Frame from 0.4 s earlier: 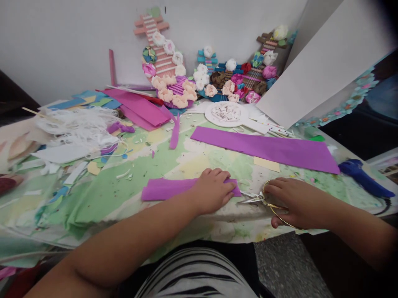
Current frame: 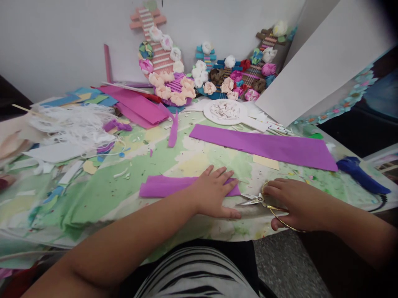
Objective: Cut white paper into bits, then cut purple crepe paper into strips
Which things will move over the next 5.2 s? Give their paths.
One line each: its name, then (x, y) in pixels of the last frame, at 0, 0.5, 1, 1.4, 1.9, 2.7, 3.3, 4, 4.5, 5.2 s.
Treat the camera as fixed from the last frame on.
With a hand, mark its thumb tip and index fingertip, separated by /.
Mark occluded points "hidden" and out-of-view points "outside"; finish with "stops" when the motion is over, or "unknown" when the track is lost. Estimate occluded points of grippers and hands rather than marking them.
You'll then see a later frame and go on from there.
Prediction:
gold-handled scissors: (260, 199) (262, 199) (254, 198) (252, 200) (256, 202) (256, 203) (257, 206) (249, 203) (243, 201) (244, 202)
right hand: (274, 227)/(266, 202) (274, 225)/(265, 198) (266, 222)/(261, 200) (262, 226)/(259, 201) (269, 227)/(266, 206) (264, 219)/(270, 209) (265, 224)/(269, 211) (257, 226)/(257, 205) (249, 223)/(254, 207) (251, 221)/(255, 209)

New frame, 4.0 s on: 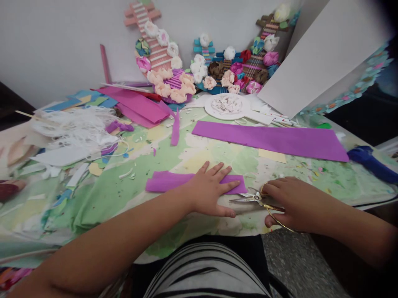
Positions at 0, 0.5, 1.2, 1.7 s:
right hand: (267, 221)/(266, 200) (258, 218)/(263, 202) (260, 216)/(264, 203) (263, 212)/(269, 206)

